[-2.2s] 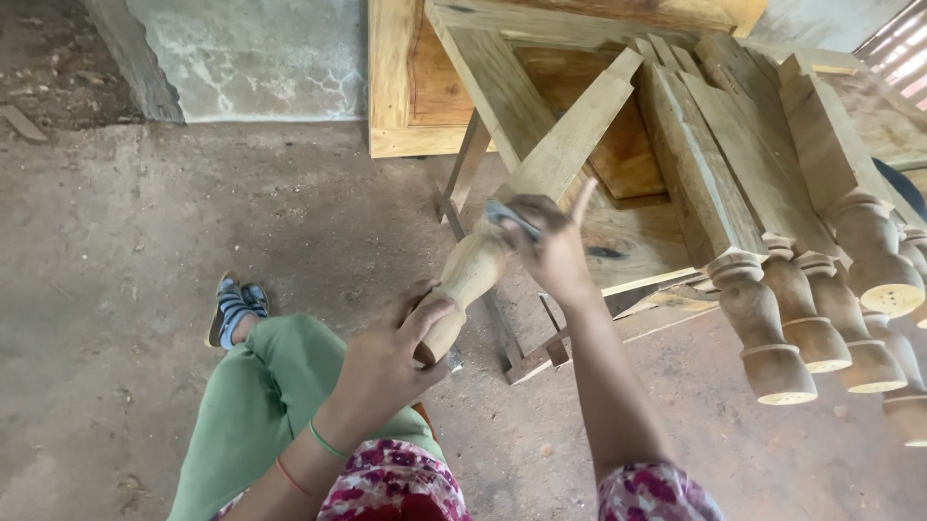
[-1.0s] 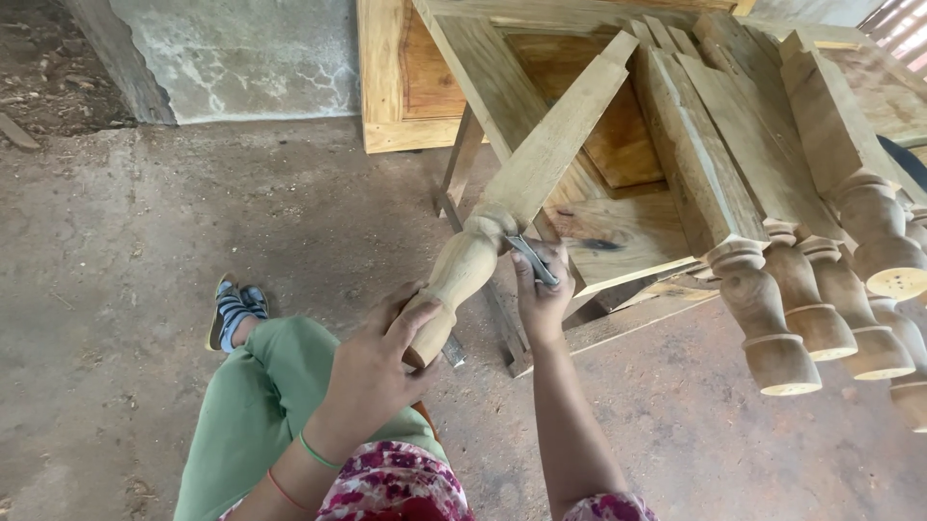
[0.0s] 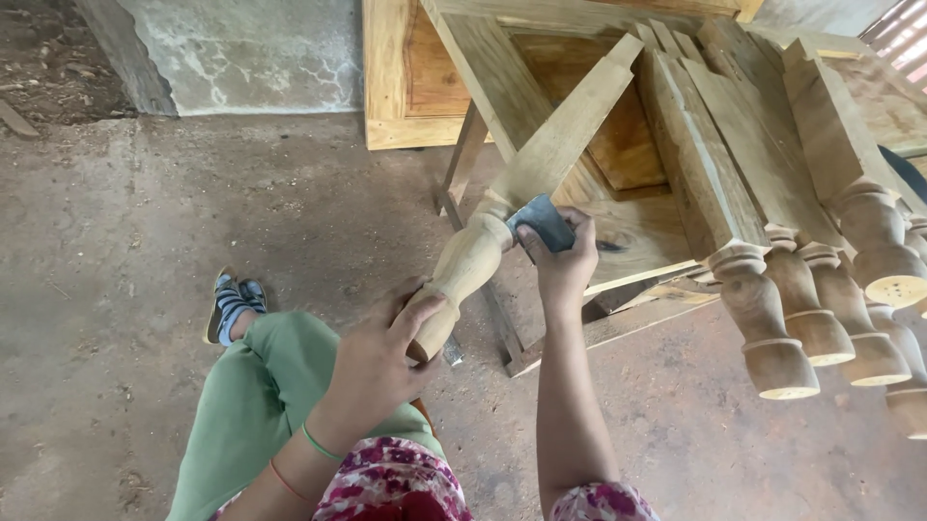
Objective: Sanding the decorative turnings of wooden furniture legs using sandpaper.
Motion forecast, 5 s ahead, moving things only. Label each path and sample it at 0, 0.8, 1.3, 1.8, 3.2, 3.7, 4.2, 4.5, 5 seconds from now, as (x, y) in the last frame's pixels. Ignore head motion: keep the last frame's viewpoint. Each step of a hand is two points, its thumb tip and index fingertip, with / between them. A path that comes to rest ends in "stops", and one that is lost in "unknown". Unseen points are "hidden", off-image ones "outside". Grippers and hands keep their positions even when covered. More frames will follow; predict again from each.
folded gray sandpaper: (542, 223) (532, 212) (524, 205) (519, 203) (510, 198) (466, 182) (439, 200) (449, 187) (524, 214)
right hand: (519, 232)/(558, 215) (504, 222)/(527, 226) (501, 216)/(504, 174) (494, 211)/(497, 183) (489, 214)/(493, 193) (480, 204)/(482, 187) (455, 223)/(449, 190) (468, 216)/(460, 187) (501, 213)/(513, 193)

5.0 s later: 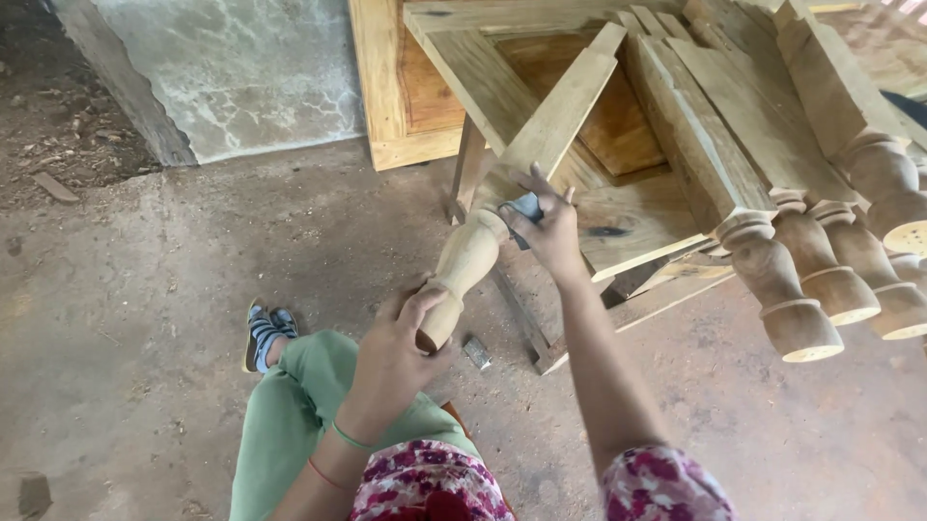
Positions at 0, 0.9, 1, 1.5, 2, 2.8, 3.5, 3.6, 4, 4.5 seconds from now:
folded gray sandpaper: (523, 211) (523, 205) (506, 191) (499, 189) (523, 243) (521, 259) (523, 238) (525, 224) (535, 239) (537, 235)
right hand: (500, 213)/(510, 193) (499, 214)/(504, 204) (481, 203)/(487, 189) (477, 207)/(477, 185) (500, 236)/(519, 205) (504, 249)/(518, 244) (507, 224)/(519, 248) (509, 209)/(521, 232) (522, 224)/(546, 205) (519, 225)/(530, 236)

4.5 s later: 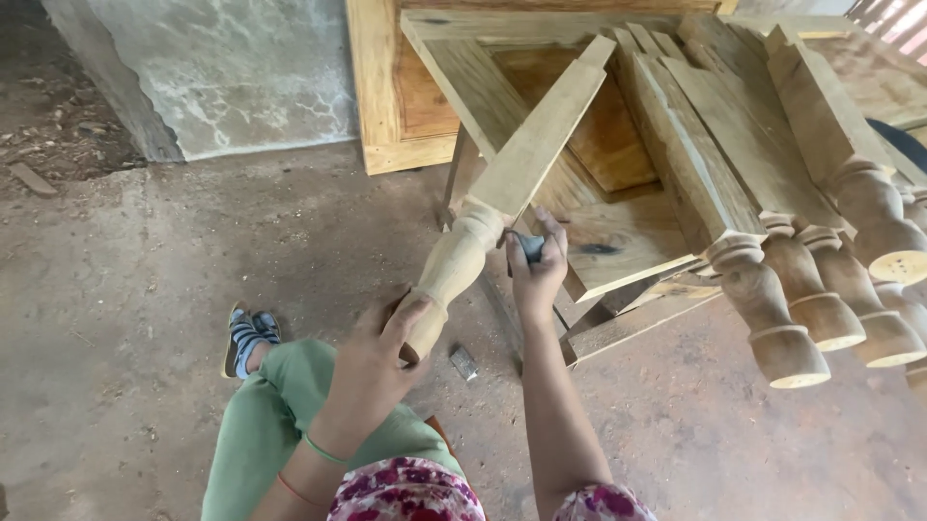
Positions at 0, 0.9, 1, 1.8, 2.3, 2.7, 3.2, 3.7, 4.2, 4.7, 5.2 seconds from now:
turned wooden furniture leg: (505, 182) (503, 187) (504, 184) (503, 188) (505, 187) (502, 187) (500, 181) (529, 211) stops
folded gray sandpaper: (527, 249) (536, 262) (518, 271) (490, 263) (481, 253) (482, 249) (496, 283) (537, 326) (522, 280) (506, 301) (520, 284)
left hand: (423, 358)/(426, 302) (426, 354)/(405, 293) (428, 350)/(398, 290) (434, 350)/(398, 294) (434, 352)/(402, 295) (437, 353)/(405, 293) (426, 337)/(395, 285) (460, 387)/(481, 340) (470, 398)/(472, 333) (468, 393)/(454, 322) (468, 400)/(435, 317)
right hand: (510, 238)/(520, 249) (520, 244)/(534, 243) (503, 258)/(519, 246) (476, 269)/(463, 252) (477, 258)/(464, 250) (483, 255)/(471, 252) (495, 282)/(497, 277) (541, 336)/(547, 329) (526, 290)/(520, 287) (504, 309)/(496, 302) (515, 297)/(515, 278)

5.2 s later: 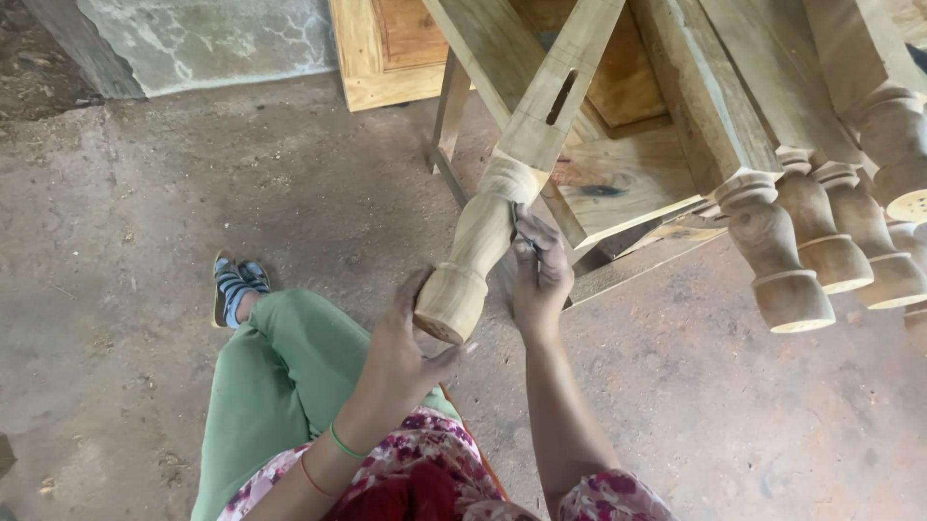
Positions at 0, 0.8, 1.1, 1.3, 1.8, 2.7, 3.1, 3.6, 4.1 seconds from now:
turned wooden furniture leg: (526, 148) (517, 144) (522, 146) (529, 146) (580, 159) stops
folded gray sandpaper: (521, 232) (485, 267) (470, 271) (521, 318) (478, 320) (415, 324) (392, 199) (381, 198) (413, 225)
left hand: (470, 352)/(432, 268) (453, 356)/(381, 265) (462, 354)/(415, 267) (477, 350)/(449, 269) (527, 373)/(563, 360) (504, 432)/(516, 428) (467, 311)/(474, 308) (465, 325)/(473, 319) (493, 345)/(501, 342)
right hand: (515, 245)/(516, 225) (451, 302)/(446, 307) (474, 275)/(474, 271) (543, 316)/(535, 311) (521, 345)/(504, 320) (440, 302)/(422, 310) (416, 180)/(405, 183) (401, 174)/(391, 190) (434, 201)/(428, 205)

